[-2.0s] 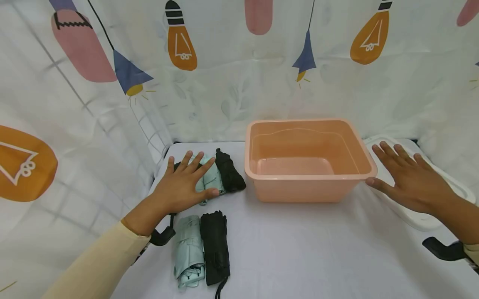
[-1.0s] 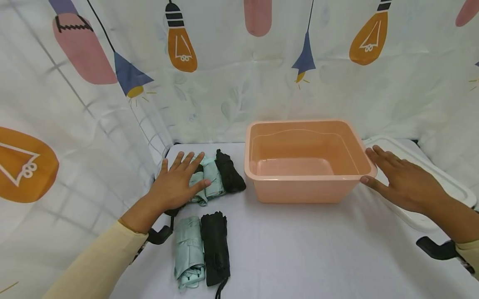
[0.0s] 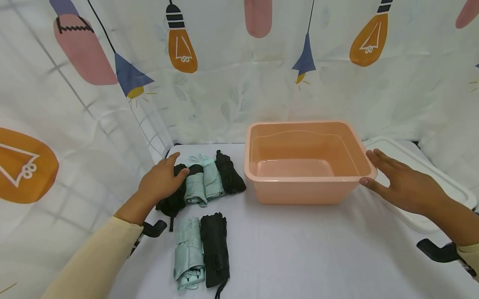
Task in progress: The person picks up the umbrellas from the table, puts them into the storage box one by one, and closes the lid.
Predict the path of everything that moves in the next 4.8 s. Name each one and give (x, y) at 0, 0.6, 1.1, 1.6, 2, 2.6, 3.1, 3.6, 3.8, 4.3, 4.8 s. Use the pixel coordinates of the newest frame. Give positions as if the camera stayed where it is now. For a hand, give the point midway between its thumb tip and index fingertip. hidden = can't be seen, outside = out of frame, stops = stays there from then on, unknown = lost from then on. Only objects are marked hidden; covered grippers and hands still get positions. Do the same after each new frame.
left hand: (174, 162) (163, 170) (160, 174) (159, 178) (161, 180) (162, 182) (161, 181) (161, 181) (161, 181) (161, 181) (160, 176)

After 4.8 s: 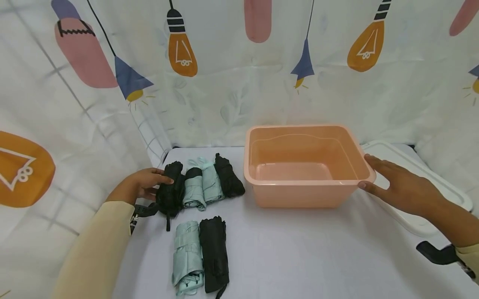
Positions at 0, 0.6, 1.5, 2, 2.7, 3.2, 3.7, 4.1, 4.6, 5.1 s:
black folded umbrella: (171, 189) (171, 181) (182, 168) (192, 163) (204, 157) (213, 153) (223, 150) (229, 148) (236, 145) (243, 148)
left hand: (158, 179) (158, 170) (167, 155) (177, 147) (188, 142) (198, 138) (208, 135) (215, 132) (221, 130) (229, 131)

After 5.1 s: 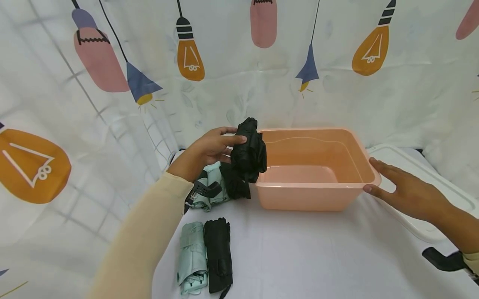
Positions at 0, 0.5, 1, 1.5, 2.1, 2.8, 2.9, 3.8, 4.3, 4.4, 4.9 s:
black folded umbrella: (249, 150) (252, 152) (324, 171) stops
left hand: (234, 134) (237, 135) (235, 139) (223, 147) (211, 152) (193, 165) (191, 166) (186, 176) (185, 179) stops

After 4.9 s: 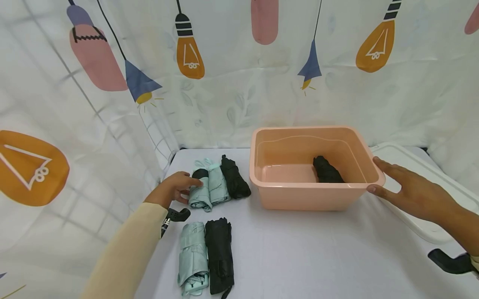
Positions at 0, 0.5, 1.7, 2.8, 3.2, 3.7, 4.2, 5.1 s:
mint folded umbrella with black band: (200, 188) (200, 188) (199, 188) (203, 170) (209, 164) (216, 161) (223, 154) (240, 151)
left hand: (186, 181) (187, 182) (186, 182) (187, 163) (194, 157) (201, 151) (208, 144) (228, 139)

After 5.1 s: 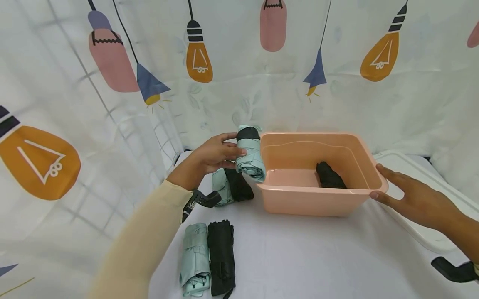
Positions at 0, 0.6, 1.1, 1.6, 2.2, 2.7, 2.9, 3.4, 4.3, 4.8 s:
mint folded umbrella with black band: (249, 153) (259, 155) (269, 159) (292, 178) stops
left hand: (234, 142) (243, 144) (244, 142) (235, 149) (220, 157) (210, 166) (207, 170) (205, 177) (207, 178) (211, 182)

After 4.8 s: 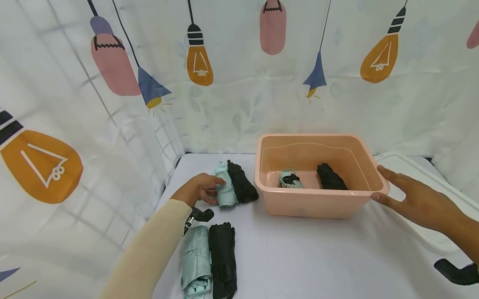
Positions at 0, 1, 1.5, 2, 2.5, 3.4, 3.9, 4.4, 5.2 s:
mint folded umbrella: (225, 185) (225, 185) (221, 184) (219, 176) (225, 169) (239, 154) (250, 153) (257, 155) (278, 175)
left hand: (212, 184) (212, 184) (208, 181) (205, 173) (210, 165) (224, 150) (236, 148) (242, 149) (229, 157)

